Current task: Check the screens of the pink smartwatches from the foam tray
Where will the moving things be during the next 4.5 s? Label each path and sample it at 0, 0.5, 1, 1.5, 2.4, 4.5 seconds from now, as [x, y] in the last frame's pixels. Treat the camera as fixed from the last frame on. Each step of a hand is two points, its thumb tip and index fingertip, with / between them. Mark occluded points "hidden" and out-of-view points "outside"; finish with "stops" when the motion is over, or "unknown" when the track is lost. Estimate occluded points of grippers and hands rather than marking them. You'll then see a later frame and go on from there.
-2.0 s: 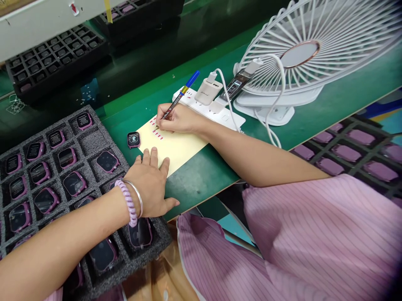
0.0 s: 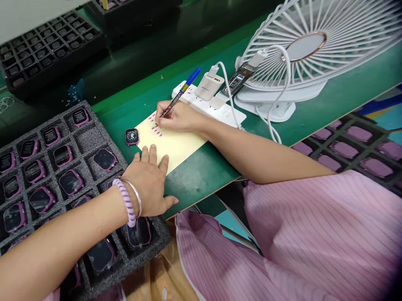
blue ballpoint pen: [178, 96] [179, 94] [180, 94] [181, 93] [176, 138] [167, 166]
pink smartwatch: [132, 136] [132, 136] [132, 136] [132, 136] [132, 136] [114, 123]
right hand: [158, 124]/[159, 121] [157, 124]/[159, 121] [158, 124]/[160, 121] [158, 120]/[160, 119] [158, 129]/[156, 132] [118, 136]/[106, 127]

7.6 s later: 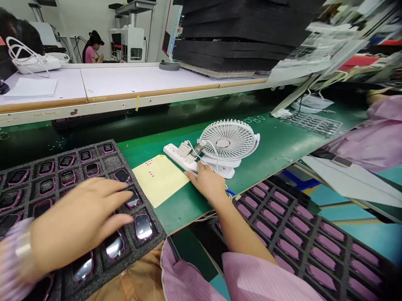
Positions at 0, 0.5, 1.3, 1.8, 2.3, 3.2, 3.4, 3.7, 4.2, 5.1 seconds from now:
blue ballpoint pen: [225, 190] [225, 192] [221, 182] [189, 166] [155, 170] stops
yellow paper sheet: [160, 179] [159, 182] [167, 172] [129, 181] stops
white power strip: [182, 159] [176, 172] [182, 159] [179, 165] stops
black foam tray of watches: [69, 213] [69, 213] [69, 213] [69, 213] [90, 215] [96, 209] stops
pink smartwatch: hidden hidden hidden outside outside outside outside [12, 194] [26, 196] [31, 198]
pink smartwatch: [92, 170] [92, 170] [92, 170] [92, 170] [92, 170] [92, 170] [92, 170] [92, 170] [92, 170] [102, 168]
left hand: [135, 220]/[132, 198] [172, 220]/[162, 194] [177, 208]/[169, 181] outside outside [14, 213]/[7, 209] [18, 184]/[19, 182] [69, 175]/[65, 171] [70, 182]/[65, 175] [71, 186]/[68, 176]
right hand: [189, 171]/[199, 162] [183, 185]/[190, 176] [186, 169]/[196, 163] [190, 168]/[186, 160] [140, 167]/[134, 165] [100, 164]/[102, 168] [100, 167]/[99, 167] [103, 168]/[93, 170] [115, 157]/[118, 154] [112, 160]/[106, 163]

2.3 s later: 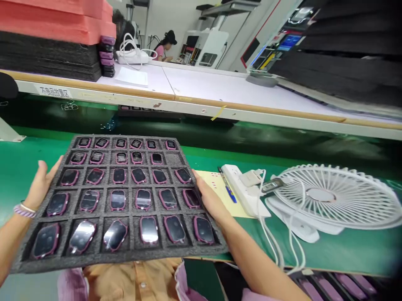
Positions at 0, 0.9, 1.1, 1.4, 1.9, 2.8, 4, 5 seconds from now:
black foam tray of watches: [129, 194] [143, 192] stops
pink smartwatch: [70, 176] [77, 166] [89, 146] [123, 152] [120, 157] [121, 160] [123, 158] [127, 157]
pink smartwatch: [157, 158] [157, 158] [157, 158] [157, 158] [157, 158] [160, 159] [137, 160] [146, 158]
left hand: [43, 155]/[65, 158] [90, 165]/[83, 160] [112, 145]/[109, 144] [139, 154]/[138, 149] [134, 160]/[129, 152] [133, 163]/[131, 154] [129, 162]/[128, 150] [130, 162]/[130, 149]
right hand: [199, 174]/[184, 168] [155, 154]/[153, 158] [153, 157]/[151, 156] [157, 159]/[145, 157] [170, 153]/[172, 152] [168, 155]/[159, 155] [142, 165]/[136, 154] [147, 166]/[139, 154]

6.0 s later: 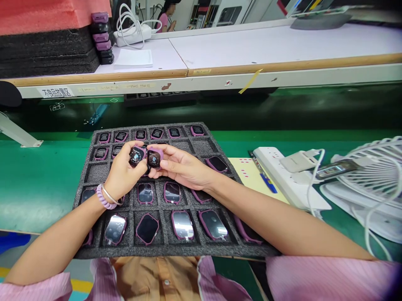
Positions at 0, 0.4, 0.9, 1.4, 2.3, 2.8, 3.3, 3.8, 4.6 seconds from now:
pink smartwatch: [136, 156] [136, 156] [136, 156] [136, 154] [144, 156] [145, 156] [145, 156] [149, 157] [148, 158]
pink smartwatch: [154, 158] [154, 158] [154, 158] [155, 155] [162, 155] stops
left hand: [144, 159]/[142, 144] [144, 159]/[143, 144] [144, 160]/[144, 145] [148, 158]/[142, 141] [151, 161]/[143, 147] [153, 162]/[145, 148] [150, 163]/[144, 148] [150, 158]/[148, 147] [150, 158]/[147, 148]
right hand: [160, 163]/[148, 148] [160, 163]/[149, 149] [160, 164]/[149, 149] [158, 161]/[149, 146] [163, 164]/[155, 147] [162, 163]/[155, 148] [163, 165]/[155, 144] [162, 158]/[159, 148] [162, 160]/[158, 149]

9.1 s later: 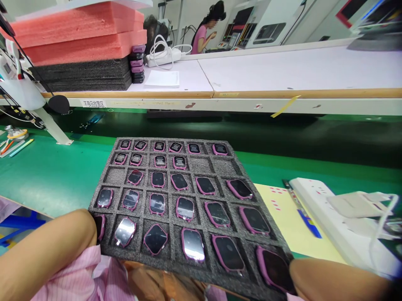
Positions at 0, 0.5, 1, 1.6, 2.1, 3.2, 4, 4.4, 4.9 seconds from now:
pink smartwatch: hidden [149, 66] [190, 105] [199, 114] [197, 116] [175, 60] [177, 65] [177, 69] [176, 73]
pink smartwatch: hidden hidden [242, 106] [239, 113] [232, 115] [215, 64] [212, 70] [210, 72] [210, 73]

